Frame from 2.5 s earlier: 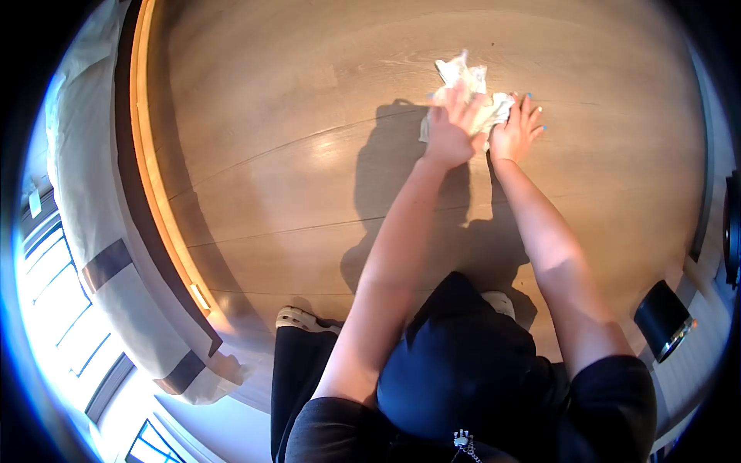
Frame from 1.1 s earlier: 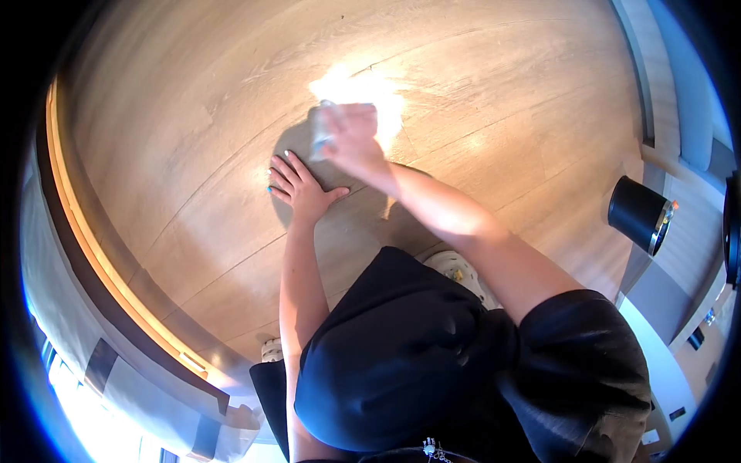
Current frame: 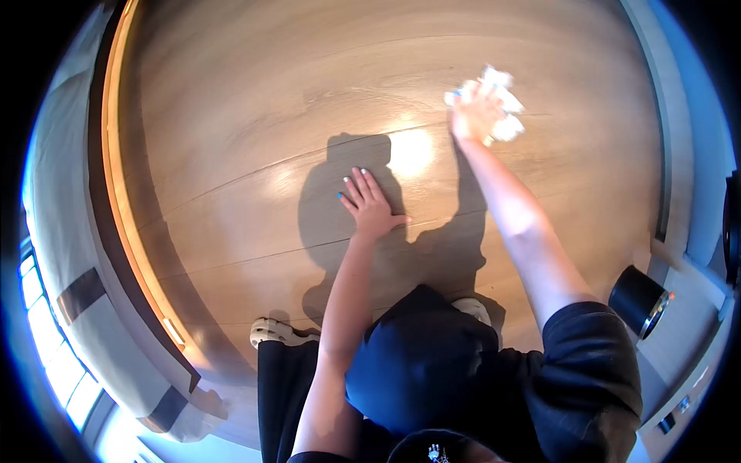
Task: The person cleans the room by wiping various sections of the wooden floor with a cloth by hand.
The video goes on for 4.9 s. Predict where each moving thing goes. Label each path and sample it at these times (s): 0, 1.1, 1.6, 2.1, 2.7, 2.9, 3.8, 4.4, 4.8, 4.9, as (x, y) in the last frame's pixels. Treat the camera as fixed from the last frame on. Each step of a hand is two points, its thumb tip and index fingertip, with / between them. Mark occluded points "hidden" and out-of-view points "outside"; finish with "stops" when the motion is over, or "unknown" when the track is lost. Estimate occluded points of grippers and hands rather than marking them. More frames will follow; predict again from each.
white cleaning cloth: (489, 104) (272, 214) (269, 199) (207, 232) (214, 333) (195, 282) (197, 205) (192, 216) stops
left hand: (411, 220)/(361, 173) (334, 266)/(329, 241) (305, 228)/(300, 199) (222, 228)/(212, 213) (202, 308)/(196, 312) (192, 252)/(181, 253) (211, 194)/(201, 180) (102, 301)/(97, 279) (113, 270)/(113, 263) (114, 268)/(114, 263)
right hand: (454, 98)/(480, 84) (336, 190)/(304, 157) (350, 179)/(305, 155) (356, 178)/(308, 151) (285, 215)/(285, 157) (284, 216)/(284, 156) (298, 190)/(296, 148) (287, 186)/(293, 163) (286, 189)/(289, 169) (286, 189)/(289, 171)

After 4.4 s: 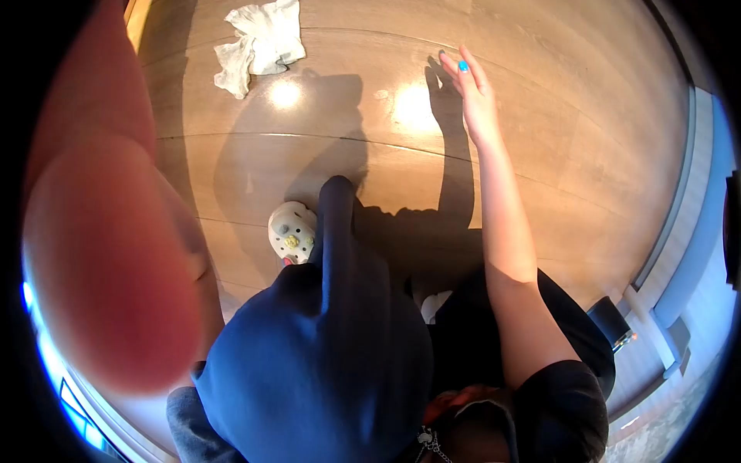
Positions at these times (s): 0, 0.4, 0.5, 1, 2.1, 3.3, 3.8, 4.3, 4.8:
white cleaning cloth: (261, 44) (261, 44) (261, 44) (261, 44) (261, 44) (250, 38) (170, 181) outside (459, 25)
right hand: (463, 63)/(463, 47) (456, 66)/(456, 50) (454, 66)/(452, 52) (437, 63)/(430, 53) (436, 61)/(413, 53) (424, 37)/(407, 28) (398, 87)/(408, 65) (426, 108)/(437, 80) (423, 108)/(436, 79)

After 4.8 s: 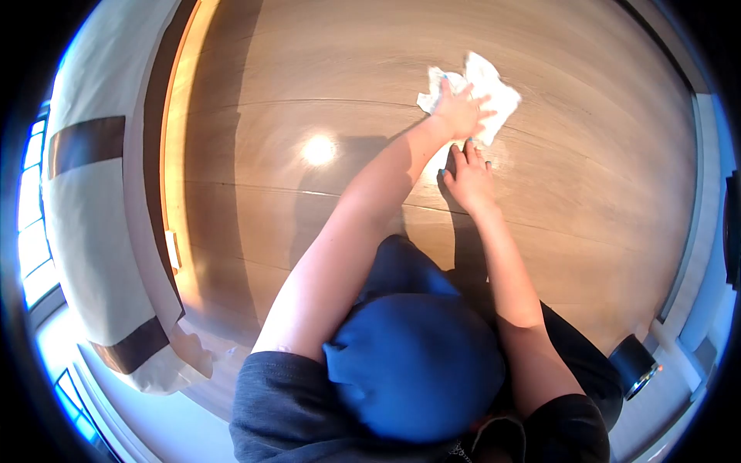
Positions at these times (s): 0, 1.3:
white cleaning cloth: (472, 97) (337, 88)
left hand: (479, 124)/(489, 106) (373, 97)/(362, 76)

